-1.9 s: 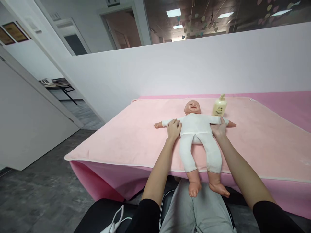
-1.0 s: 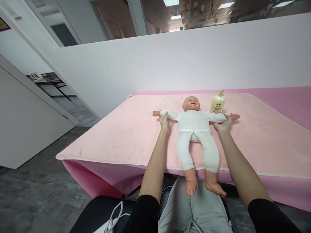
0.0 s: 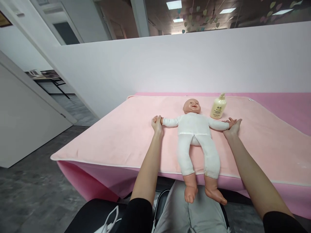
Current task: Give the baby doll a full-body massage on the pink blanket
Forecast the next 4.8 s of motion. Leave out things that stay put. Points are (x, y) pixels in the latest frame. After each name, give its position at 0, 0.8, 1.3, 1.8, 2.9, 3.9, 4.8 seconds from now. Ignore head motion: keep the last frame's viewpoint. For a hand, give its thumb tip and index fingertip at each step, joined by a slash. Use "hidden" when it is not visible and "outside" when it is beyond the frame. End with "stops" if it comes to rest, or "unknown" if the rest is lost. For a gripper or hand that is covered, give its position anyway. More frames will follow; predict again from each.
left hand: (159, 116)/(157, 116) (154, 117)/(156, 117) (155, 117)/(156, 117) (154, 117)/(156, 118) (160, 117)/(156, 117) (156, 114)/(158, 119) (151, 116)/(155, 119)

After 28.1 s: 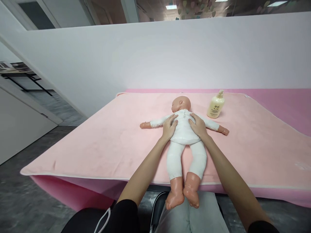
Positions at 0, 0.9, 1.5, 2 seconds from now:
left hand: (176, 121)/(178, 115) (180, 122)/(182, 121) (178, 123)/(181, 126) (177, 121)/(181, 124)
right hand: (189, 119)/(188, 114) (189, 117)/(191, 122) (186, 143)/(190, 132) (187, 139)/(191, 135)

